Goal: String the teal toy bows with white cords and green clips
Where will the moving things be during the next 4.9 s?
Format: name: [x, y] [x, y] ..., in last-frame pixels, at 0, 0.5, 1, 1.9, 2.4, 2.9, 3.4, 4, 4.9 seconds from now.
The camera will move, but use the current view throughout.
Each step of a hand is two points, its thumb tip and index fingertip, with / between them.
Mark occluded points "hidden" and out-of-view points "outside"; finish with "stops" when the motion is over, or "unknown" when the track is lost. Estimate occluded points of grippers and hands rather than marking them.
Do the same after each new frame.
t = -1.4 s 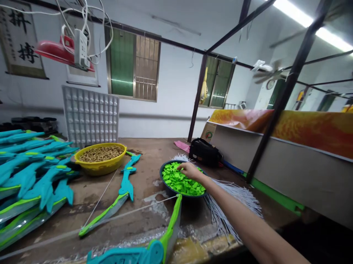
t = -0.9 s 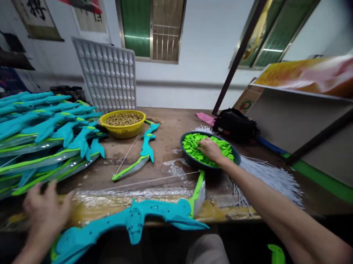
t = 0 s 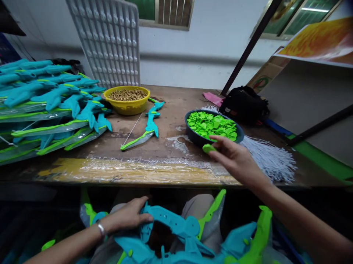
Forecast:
teal and green toy bow: [149, 216] [141, 219] hidden hidden hidden [114, 101] [132, 122] [120, 147] [101, 218]
green plastic clip: [208, 148] [179, 216] [137, 215] [205, 172] [154, 145] [128, 132] hidden hidden hidden
green plastic clip: hidden hidden hidden hidden hidden hidden hidden [178, 141] [161, 181]
left hand: [150, 217]/[152, 199] [141, 211]/[141, 202] [115, 160]/[117, 145] [200, 170]/[178, 141] unknown
right hand: [210, 151]/[207, 142] [181, 220]/[179, 215] [152, 212]/[143, 215] [219, 172]/[223, 166] [191, 175]/[189, 163] [198, 122]/[200, 121] [198, 127]/[201, 125] [187, 138]/[178, 139] [158, 173]/[150, 178]

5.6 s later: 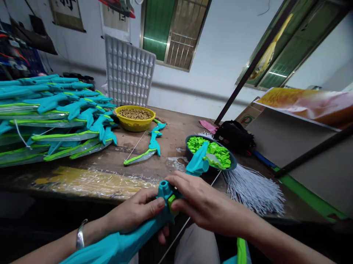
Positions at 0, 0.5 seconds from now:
left hand: [168, 198]/[170, 209] [178, 225]/[173, 215]

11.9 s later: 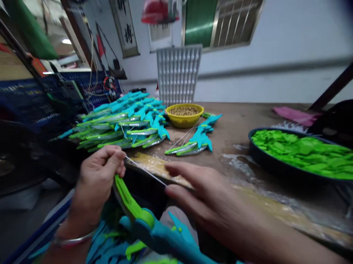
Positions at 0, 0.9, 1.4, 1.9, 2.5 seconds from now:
teal and green toy bow: [165, 241] [133, 177] [124, 170] [124, 169] [119, 171]
white cord: [146, 172] [136, 153] [124, 157] [122, 159] [119, 162]
left hand: [123, 152]/[120, 158] [128, 154]/[131, 153] [117, 156]/[122, 161] [114, 157]/[121, 163] [108, 161]/[118, 167]
right hand: [163, 186]/[160, 188] [136, 151]/[139, 156] [129, 156]/[125, 160] [128, 157]/[124, 162] [124, 159]/[120, 164]

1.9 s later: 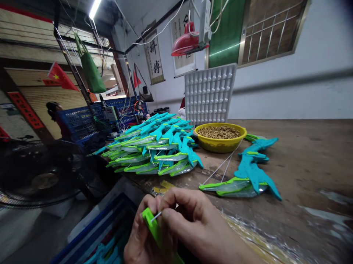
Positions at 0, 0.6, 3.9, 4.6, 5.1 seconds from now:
teal and green toy bow: [157, 235] [151, 232] [197, 224] [193, 223] [194, 242]
white cord: [156, 216] [147, 224] hidden [202, 211] [200, 214]
left hand: [145, 212]/[152, 216] [137, 214]/[147, 221] [197, 192]/[194, 200] [201, 197]/[193, 201] [203, 198]/[194, 209]
right hand: [165, 215]/[158, 222] [159, 217]/[154, 229] [207, 201]/[207, 211] [201, 199]/[206, 212] [204, 203]/[203, 213]

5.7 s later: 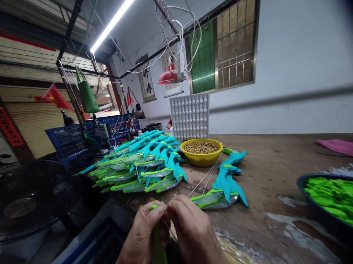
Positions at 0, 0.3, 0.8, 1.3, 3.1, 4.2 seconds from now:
white cord: [167, 224] hidden hidden hidden outside hidden
left hand: [165, 205]/[164, 215] [166, 206]/[164, 216] [165, 207]/[164, 217] [167, 207]/[164, 218] outside unknown
right hand: [172, 209]/[170, 224] [171, 209]/[169, 223] [170, 205]/[169, 221] [169, 211]/[167, 222] [352, 216]/outside outside

